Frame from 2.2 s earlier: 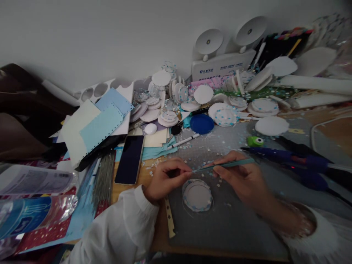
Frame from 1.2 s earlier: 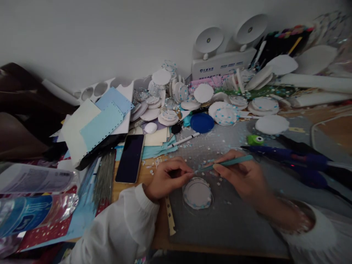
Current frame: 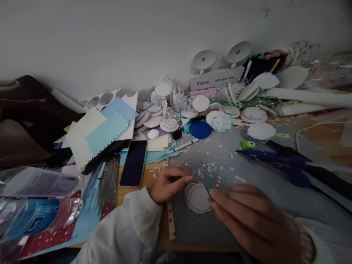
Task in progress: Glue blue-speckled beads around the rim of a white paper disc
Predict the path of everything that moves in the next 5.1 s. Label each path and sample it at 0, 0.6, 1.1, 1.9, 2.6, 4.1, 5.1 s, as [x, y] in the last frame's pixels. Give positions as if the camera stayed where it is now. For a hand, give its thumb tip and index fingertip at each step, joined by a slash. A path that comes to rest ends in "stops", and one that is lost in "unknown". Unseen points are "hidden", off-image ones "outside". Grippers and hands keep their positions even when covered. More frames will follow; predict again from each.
teal tweezers: [216, 199] [183, 194] [185, 197] [185, 199] [186, 198] stops
blue hot glue gun: [279, 161] [279, 161] [279, 161] [225, 149] [228, 150] [238, 152] [228, 154]
left hand: [192, 179]/[195, 187] [186, 175]/[184, 186] [192, 181]/[188, 191] [193, 181]/[188, 192] [193, 180]/[189, 191] [193, 175]/[191, 188] [196, 178]/[191, 190]

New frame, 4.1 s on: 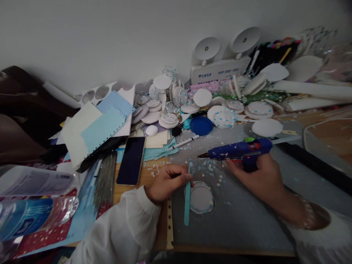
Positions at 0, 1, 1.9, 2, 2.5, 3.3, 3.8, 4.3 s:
teal tweezers: [188, 197] [187, 198] [168, 201] [169, 204] [178, 194] [223, 170] [230, 183] [235, 186]
blue hot glue gun: [242, 150] [230, 153] [243, 136] [240, 138] [237, 142] stops
left hand: [193, 175]/[190, 188] [195, 178]/[190, 191] [180, 180]/[174, 196] [181, 183]/[177, 200] [180, 169]/[180, 185] [178, 161]/[183, 175] [192, 181]/[193, 173] [191, 175]/[191, 175]
right hand: [229, 159]/[239, 159] [227, 160]/[233, 154] [240, 147]/[247, 136] [238, 149]/[246, 140] [275, 153]/[300, 148] [215, 170]/[213, 175] [225, 187]/[223, 189] [229, 186]/[221, 186]

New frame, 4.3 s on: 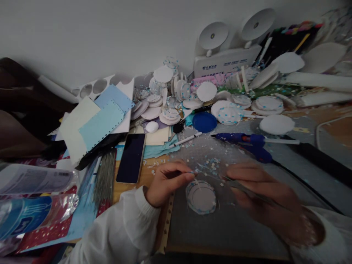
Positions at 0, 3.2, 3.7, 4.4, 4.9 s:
teal tweezers: [242, 189] [242, 172] [243, 173] [258, 175] [254, 171]
right hand: [234, 188]/[227, 190] [244, 173]/[244, 172] [245, 176]/[245, 174] [248, 178]/[254, 178] [248, 172]/[253, 170]

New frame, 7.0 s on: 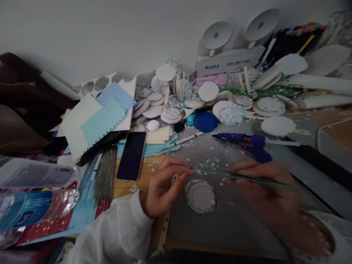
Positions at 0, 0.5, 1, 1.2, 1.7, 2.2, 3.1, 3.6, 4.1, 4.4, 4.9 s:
teal tweezers: [246, 177] [245, 171] [238, 184] [237, 184] [249, 179] [239, 179] [224, 194] [197, 205] [181, 196] [180, 198] [183, 194]
blue hot glue gun: [245, 140] [245, 140] [245, 140] [245, 140] [245, 140] [245, 140] [245, 140] [245, 140] [245, 140] [245, 140] [254, 136]
left hand: [185, 174]/[195, 174] [176, 162]/[178, 162] [193, 179]/[195, 176] [191, 176]/[194, 175] [191, 175]/[192, 175] [197, 181]/[197, 181] [194, 184]/[203, 185] [184, 186]/[189, 179] [183, 182]/[175, 186] [186, 183]/[175, 183] [190, 182]/[180, 183]
right hand: [237, 181]/[245, 178] [237, 174]/[244, 172] [229, 187]/[233, 185] [227, 186]/[229, 184] [237, 181]/[246, 181] [229, 181]/[236, 182] [233, 197]/[233, 194] [196, 203]/[189, 210] [273, 182]/[277, 183] [266, 159]/[278, 147] [241, 146]/[250, 144]

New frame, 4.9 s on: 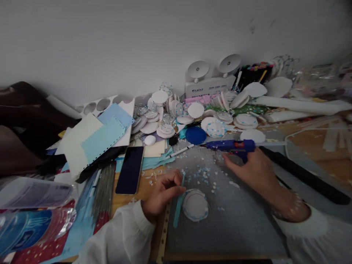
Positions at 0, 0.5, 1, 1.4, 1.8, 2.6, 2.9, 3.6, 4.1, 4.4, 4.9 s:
teal tweezers: [179, 202] [181, 202] [181, 204] [180, 205] [181, 204] [179, 198] [182, 199] [234, 171] [222, 166] [218, 170] [222, 175]
blue hot glue gun: [233, 147] [233, 168] [230, 170] [230, 169] [233, 168] [225, 150] stops
left hand: [185, 190]/[176, 192] [191, 194]/[178, 195] [191, 195]/[178, 197] [191, 195]/[179, 197] [191, 195]/[179, 197] [181, 183]/[174, 188] [181, 183]/[177, 188] [188, 185]/[186, 189] [190, 195]/[186, 200] [194, 195]/[191, 200] [195, 194]/[191, 203]
right hand: [226, 155]/[233, 153] [225, 173]/[226, 171] [222, 175]/[225, 172] [222, 174]/[226, 171] [224, 170]/[230, 166] [260, 172]/[263, 169] [198, 207]/[187, 203] [214, 171]/[214, 169] [216, 165]/[220, 167] [213, 170]/[218, 171] [215, 179]/[216, 179]

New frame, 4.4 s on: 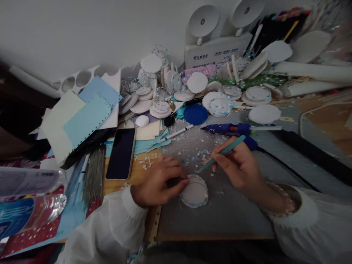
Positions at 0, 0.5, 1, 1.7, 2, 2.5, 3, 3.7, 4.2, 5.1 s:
teal tweezers: [221, 154] [225, 160] [220, 160] [213, 156] [217, 161] [210, 161] [206, 164] [209, 162] [213, 160] [228, 146]
white paper disc with blue-beaded rim: [194, 191] [194, 191] [192, 191] [193, 196] [193, 199] [195, 202] [196, 201] [193, 202] [191, 205] [189, 199]
left hand: [189, 181]/[186, 186] [191, 180]/[186, 190] [191, 179]/[186, 189] [189, 173]/[184, 188] [189, 177]/[184, 191] [190, 183]/[187, 193] [190, 186]/[188, 196] [189, 184]/[186, 196] [188, 183]/[184, 196] [187, 180]/[182, 193]
right hand: [214, 154]/[220, 155] [215, 165]/[217, 164] [209, 164]/[213, 162] [207, 155]/[210, 157] [207, 163]/[212, 163] [203, 159]/[208, 160] [203, 155]/[204, 162] [203, 159]/[207, 161] [207, 158]/[211, 159] [221, 148]/[223, 146]

